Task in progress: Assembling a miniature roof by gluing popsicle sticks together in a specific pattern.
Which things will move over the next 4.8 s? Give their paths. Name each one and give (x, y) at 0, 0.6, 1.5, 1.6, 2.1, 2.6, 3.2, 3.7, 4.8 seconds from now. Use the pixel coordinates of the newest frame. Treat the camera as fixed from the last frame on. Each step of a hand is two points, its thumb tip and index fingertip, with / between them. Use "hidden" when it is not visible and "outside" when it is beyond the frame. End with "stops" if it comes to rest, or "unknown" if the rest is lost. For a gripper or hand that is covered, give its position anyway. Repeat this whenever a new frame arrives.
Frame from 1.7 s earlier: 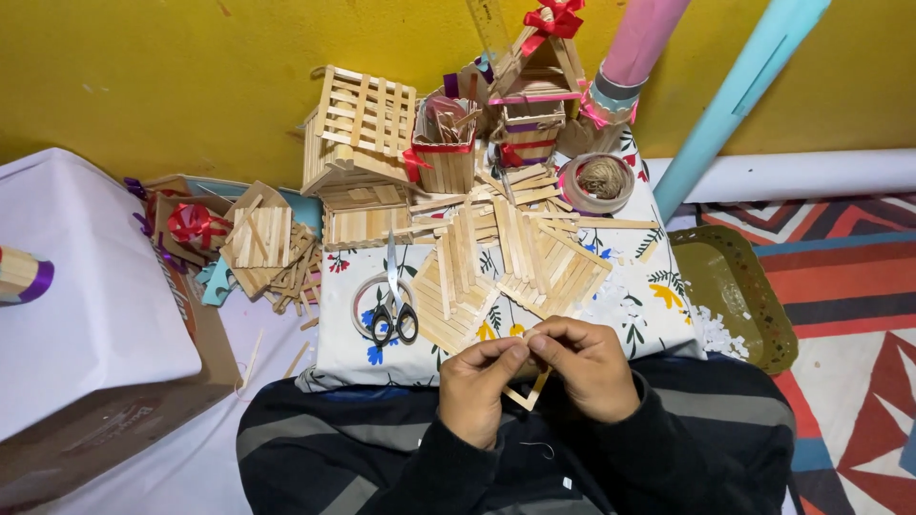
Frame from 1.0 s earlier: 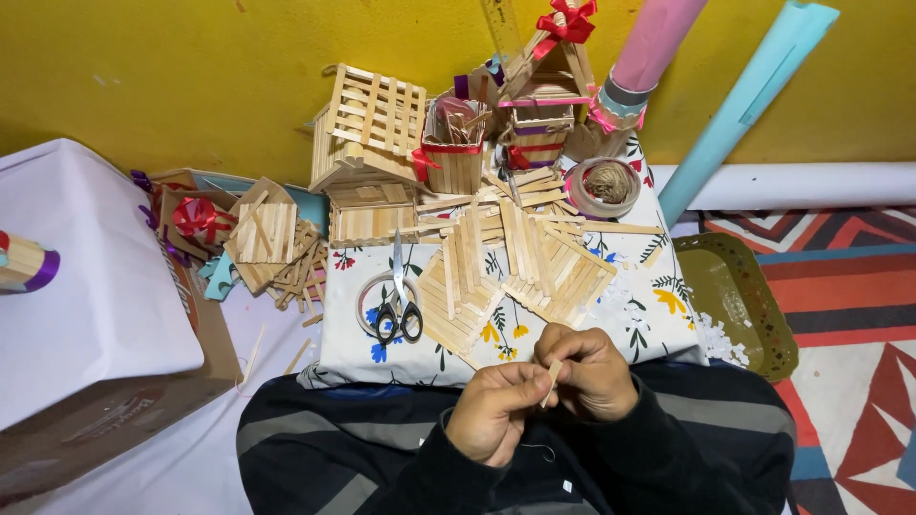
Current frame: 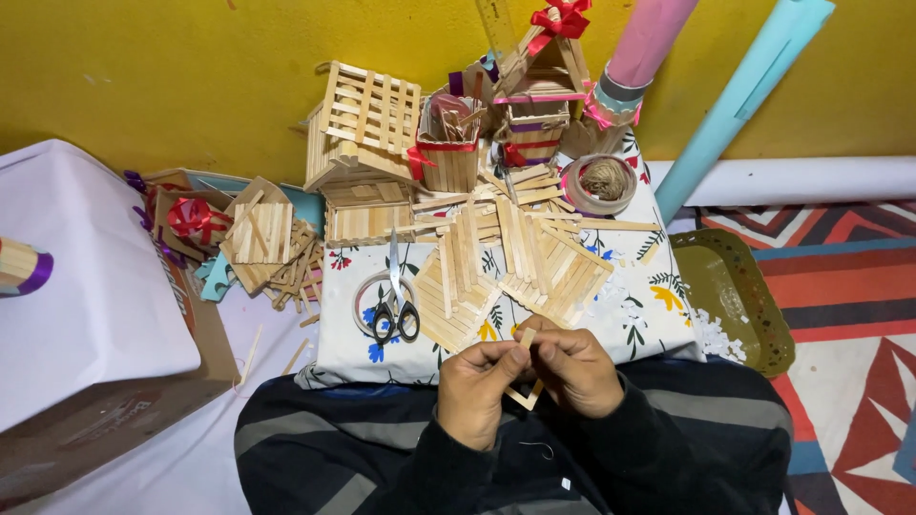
popsicle stick roof panel with open square frame: (499, 289) (499, 289) (499, 289) (499, 289) (507, 286) (509, 283) (528, 287) (562, 313) (486, 294)
short popsicle stick piece: (527, 340) (605, 281) (605, 286) (599, 296) (606, 269) (595, 234) (646, 213) (681, 231) (618, 276)
left hand: (523, 356)/(522, 351) (457, 325)/(444, 294) (474, 249)/(448, 235) (479, 252)/(447, 235) (475, 357)/(473, 386) (488, 363)/(484, 367) (512, 369)/(504, 379) (502, 385)/(508, 375) (486, 307)/(488, 286)
right hand: (540, 347)/(515, 343) (601, 301)/(595, 273) (619, 300)/(618, 285) (613, 306)/(613, 293) (619, 283)/(614, 275) (595, 251)/(600, 242) (641, 230)/(653, 220) (698, 268)/(692, 236) (625, 309)/(626, 278)

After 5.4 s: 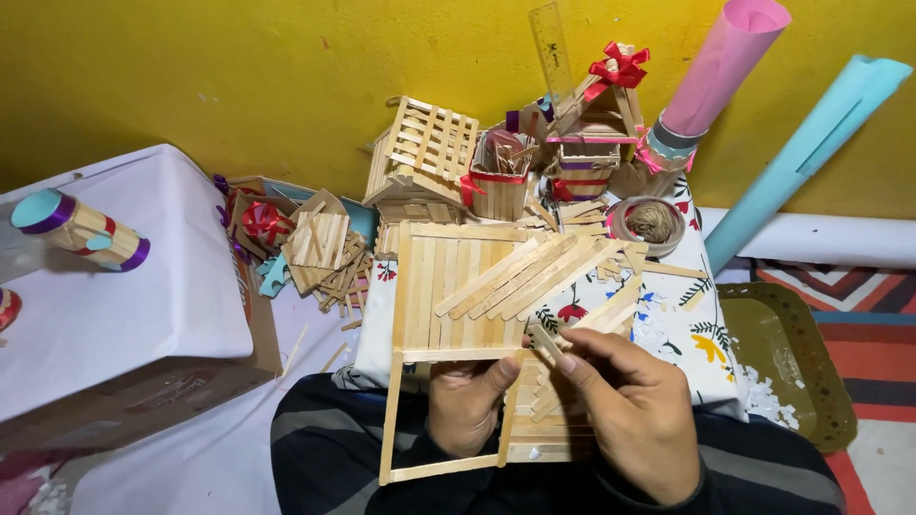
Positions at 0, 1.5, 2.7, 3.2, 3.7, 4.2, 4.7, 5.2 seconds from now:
popsicle stick roof panel with open square frame: (512, 348) (512, 352) (521, 368) stops
short popsicle stick piece: (545, 340) (515, 349) (534, 370) (537, 373) (535, 371) (545, 366) (541, 370) (536, 372)
left hand: (516, 366)/(512, 335) (510, 376)/(490, 330) (518, 388)/(516, 350) (526, 393)/(523, 366) (517, 390)/(513, 351) (527, 391)/(527, 363) (523, 389)/(523, 351) (523, 390)/(523, 355)
right hand: (565, 369)/(560, 337) (531, 380)/(530, 358) (572, 381)/(551, 367) (559, 395)/(557, 387) (560, 390)/(544, 384) (552, 369)/(551, 371) (551, 368)/(543, 358) (547, 373)/(535, 351)

